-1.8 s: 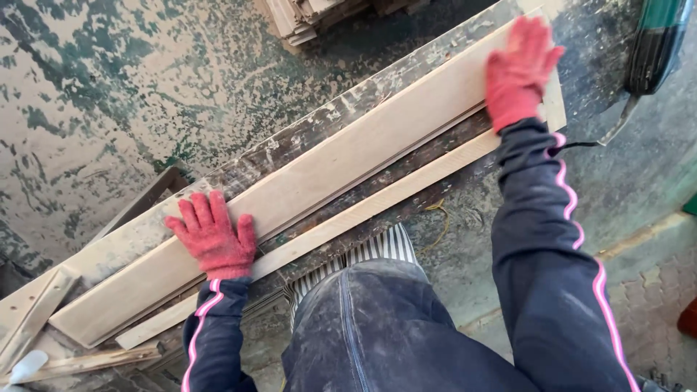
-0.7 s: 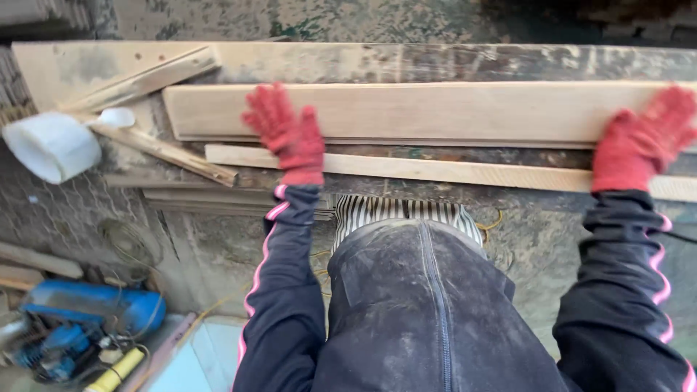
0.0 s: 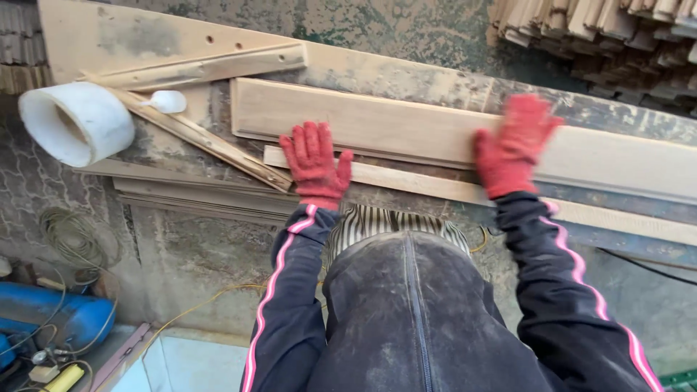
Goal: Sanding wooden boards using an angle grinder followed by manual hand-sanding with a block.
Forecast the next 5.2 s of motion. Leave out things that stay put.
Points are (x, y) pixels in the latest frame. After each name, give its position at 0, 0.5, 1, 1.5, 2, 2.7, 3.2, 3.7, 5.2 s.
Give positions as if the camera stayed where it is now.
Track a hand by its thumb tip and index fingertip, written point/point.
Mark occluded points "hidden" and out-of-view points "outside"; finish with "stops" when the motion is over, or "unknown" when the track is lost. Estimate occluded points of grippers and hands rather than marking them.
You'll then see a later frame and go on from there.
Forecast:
small white sanding block: hidden hidden hidden (313, 116) (293, 112) hidden hidden hidden (583, 168)
wide pale wooden board: (479, 139) (446, 138) (431, 144) (392, 133) (391, 136) (413, 136) (431, 133) (427, 127) (519, 145)
left hand: (352, 151)/(325, 122) (344, 144)/(316, 117) (322, 145)/(316, 147) (262, 132)/(225, 125) (260, 126)/(228, 115) (243, 127)/(223, 115) (243, 125)/(218, 114) (239, 127)/(220, 114) (399, 136)/(392, 103)
right hand: (471, 132)/(509, 94) (395, 131)/(421, 91) (366, 143)/(364, 106) (309, 128)/(298, 104) (281, 130)/(283, 88) (247, 132)/(235, 114) (353, 146)/(349, 128) (312, 133)/(295, 112) (555, 184)/(570, 158)

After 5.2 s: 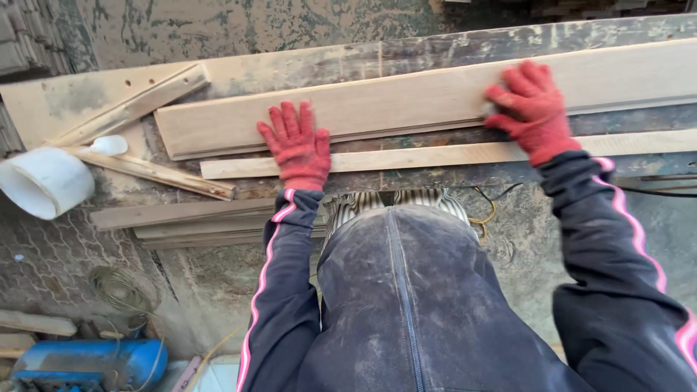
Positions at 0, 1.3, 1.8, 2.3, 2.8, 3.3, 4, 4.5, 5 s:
small white sanding block: (497, 100) (682, 59) (658, 74) outside (671, 82) (653, 65) (614, 83) (670, 87) (684, 102)
wide pale wooden board: (430, 100) (441, 106) (452, 107) (453, 109) (454, 96) (469, 97) (465, 96) (462, 93) (468, 89)
left hand: (327, 131)/(305, 102) (388, 147)/(358, 119) (435, 126)/(418, 83) (431, 128)/(415, 85) (427, 120)/(409, 78) (431, 122)/(414, 80) (427, 121)/(414, 78) stops
right hand: (478, 126)/(480, 95) (663, 68)/(682, 48) (672, 80)/(696, 61) (676, 110)/(696, 97) (653, 99)/(685, 80) (641, 84)/(649, 78) (614, 82)/(651, 79) (665, 93)/(684, 81) (694, 90)/outside

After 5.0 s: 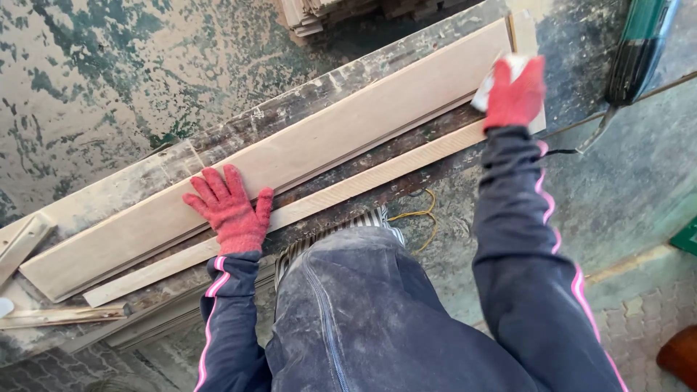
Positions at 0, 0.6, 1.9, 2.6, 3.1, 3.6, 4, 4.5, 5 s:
small white sanding block: (497, 81) (488, 91) (463, 82) (480, 64) (490, 40) (466, 86) (482, 80) (490, 55) (438, 70)
left hand: (271, 191)/(229, 166) (271, 194)/(231, 168) (278, 192)/(236, 162) (278, 191)/(236, 161) (280, 191)/(237, 162) (284, 190)/(237, 163) (283, 191)/(238, 161) (280, 194)/(236, 161) (249, 208)/(216, 190)
right hand: (499, 67)/(517, 70) (498, 74)/(513, 77) (472, 56)/(498, 55) (486, 44)/(541, 25) (476, 43)/(489, 58) (469, 82)/(480, 73) (480, 88)/(485, 81) (461, 68)/(481, 60) (420, 97)/(440, 70)

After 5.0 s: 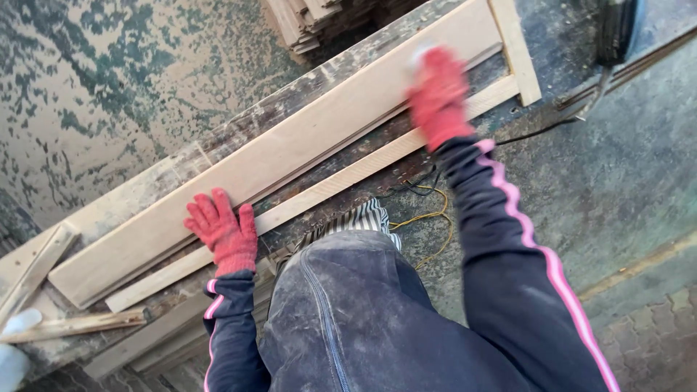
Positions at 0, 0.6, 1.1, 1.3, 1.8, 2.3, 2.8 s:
small white sanding block: (423, 59) (235, 186) (97, 286) (117, 292) (149, 247) (445, 34) (301, 145)
wide pale wooden board: (289, 150) (277, 168) (188, 228) (153, 249) (191, 220) (276, 161) (278, 168)
left hand: (251, 208)/(218, 191) (255, 279)/(233, 286) (286, 345)/(275, 353) (289, 350)/(282, 356) (264, 340)/(256, 342) (269, 288)/(258, 284) (277, 240)/(243, 239)
right hand: (409, 87)/(425, 59) (260, 219)/(236, 184) (132, 305)/(103, 282) (149, 306)/(116, 290) (183, 267)/(151, 244) (435, 62)/(444, 20) (313, 185)/(300, 141)

